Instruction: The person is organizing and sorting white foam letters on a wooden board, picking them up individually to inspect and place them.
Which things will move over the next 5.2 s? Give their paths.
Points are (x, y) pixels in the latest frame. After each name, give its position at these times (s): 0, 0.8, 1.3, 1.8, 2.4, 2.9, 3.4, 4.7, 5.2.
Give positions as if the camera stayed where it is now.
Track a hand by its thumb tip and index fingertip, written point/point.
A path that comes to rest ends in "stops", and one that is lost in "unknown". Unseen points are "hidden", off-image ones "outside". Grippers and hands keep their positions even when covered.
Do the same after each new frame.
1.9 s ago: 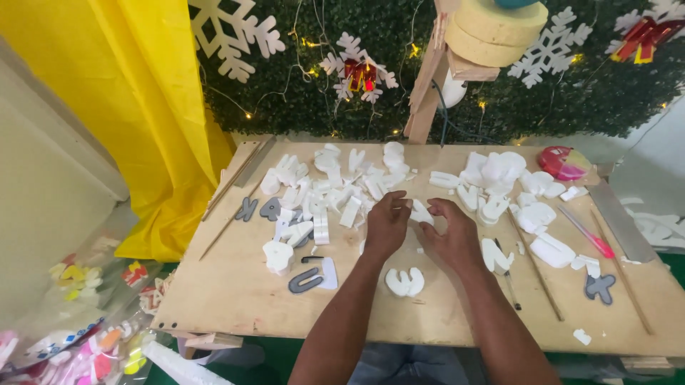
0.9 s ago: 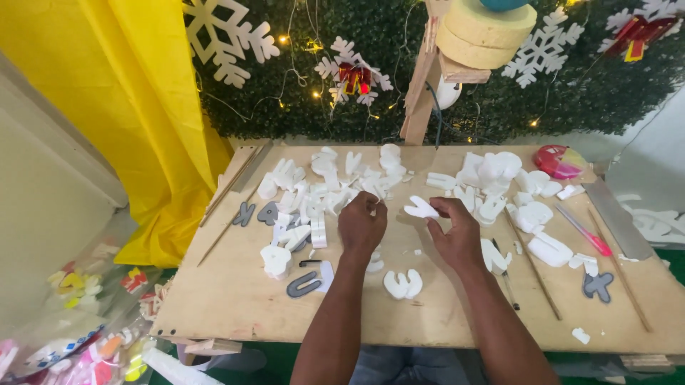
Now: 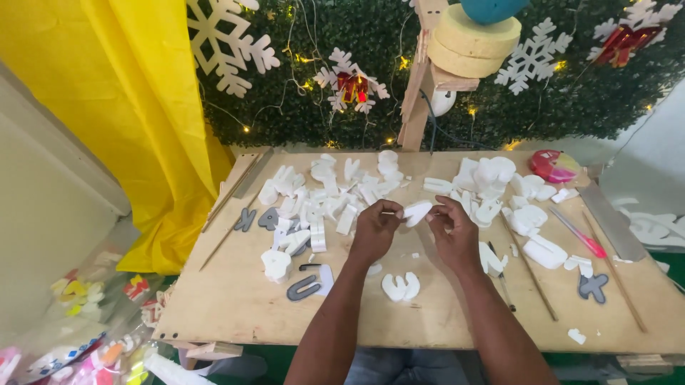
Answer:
white foam letter A: (416, 212) (424, 211) (422, 210) (425, 224) (420, 223) (420, 219) stops
left hand: (399, 214)/(402, 211) (417, 226)/(421, 209) (416, 227)/(415, 215) (411, 239)/(415, 227) (414, 250)/(418, 236) stops
right hand: (431, 218)/(437, 200) (437, 217)/(433, 199) (420, 226)/(431, 196) (431, 234)/(430, 216) (424, 239)/(423, 222) (420, 234)/(423, 219) (420, 232)/(423, 218) (418, 234)/(423, 217) (420, 217)/(424, 213)

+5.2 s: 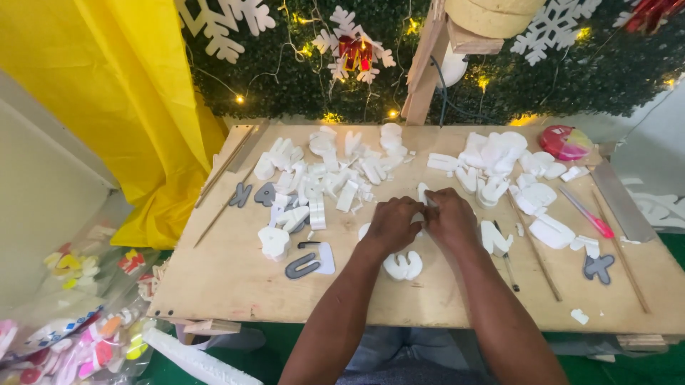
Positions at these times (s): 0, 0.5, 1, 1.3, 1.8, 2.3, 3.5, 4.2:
left hand: (418, 223)/(422, 209) (416, 220)/(421, 209) (391, 188)/(396, 178) (387, 188)/(393, 178) (389, 189)/(394, 180) (391, 191)/(396, 182) stops

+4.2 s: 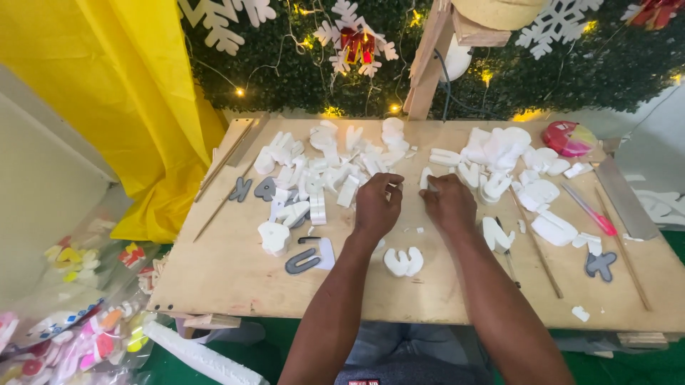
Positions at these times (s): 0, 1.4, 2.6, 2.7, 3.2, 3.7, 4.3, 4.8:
right hand: (428, 191)/(429, 178) (429, 194)/(430, 181) (429, 196)/(428, 183) stops

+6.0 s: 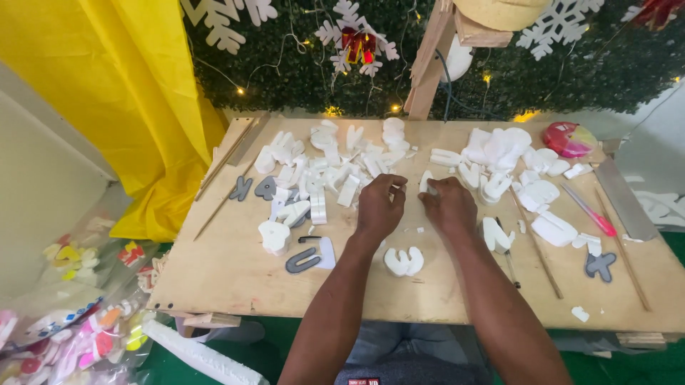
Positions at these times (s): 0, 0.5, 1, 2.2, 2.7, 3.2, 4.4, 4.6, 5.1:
white foam letter A: (427, 182) (426, 184) (425, 186) (424, 191) (420, 195) (416, 187) (419, 188) (411, 189) (410, 200)
left hand: (399, 189)/(405, 182) (399, 189)/(405, 182) (399, 190)/(405, 182) (399, 189)/(405, 182) (398, 189)/(404, 182) (393, 182)/(398, 169) (400, 182)/(404, 176) (396, 181)/(396, 174) (401, 192)/(408, 183)
right hand: (426, 194)/(430, 182) (426, 197)/(429, 185) (424, 198)/(428, 187) (423, 203)/(427, 191) (422, 208)/(423, 195) (429, 205)/(422, 187) (426, 203)/(429, 177) (425, 201)/(422, 187) (422, 207)/(417, 198)

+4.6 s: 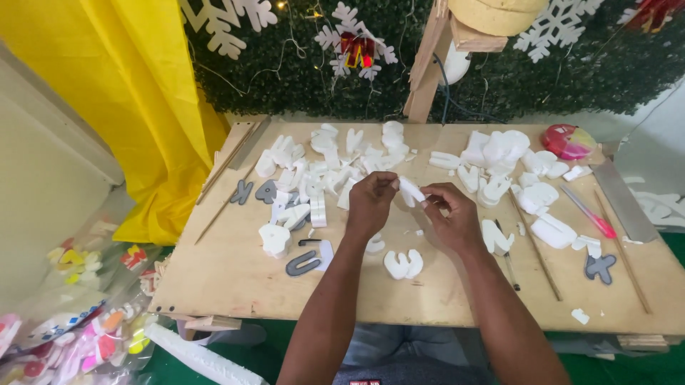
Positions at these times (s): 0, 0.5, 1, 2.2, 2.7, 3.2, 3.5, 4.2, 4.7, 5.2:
white foam letter A: (410, 191) (409, 203) (414, 208) (425, 200) (422, 197) (431, 202) (429, 203) (427, 195) stops
left hand: (394, 183)/(395, 177) (400, 195)/(406, 186) (407, 196)/(413, 191) (414, 205)/(419, 195) (410, 205)/(414, 199) stops
right hand: (424, 203)/(420, 190) (421, 209)/(416, 200) (428, 201)/(423, 193) (435, 196)/(434, 186) (419, 212)/(426, 187) (425, 214)/(434, 190) (427, 215)/(430, 195) (427, 207)/(426, 191) stops

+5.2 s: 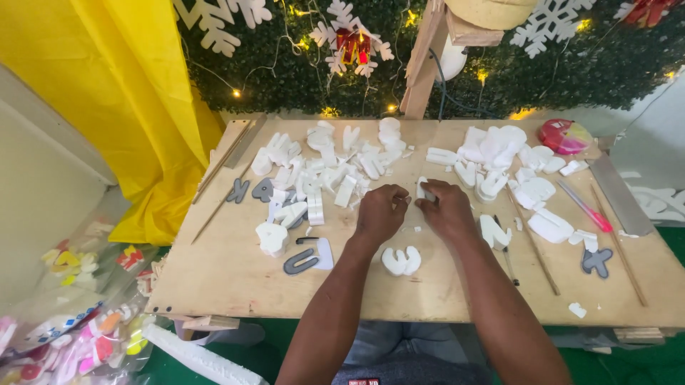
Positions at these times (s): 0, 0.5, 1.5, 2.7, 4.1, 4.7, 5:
white foam letter A: (423, 189) (423, 187) (448, 173) (422, 180) stops
left hand: (402, 201)/(406, 196) (405, 201)/(406, 195) (407, 192)/(410, 186) stops
right hand: (422, 200)/(422, 184) (422, 197)/(422, 181) (440, 190)/(464, 166) (432, 193)/(431, 184) stops

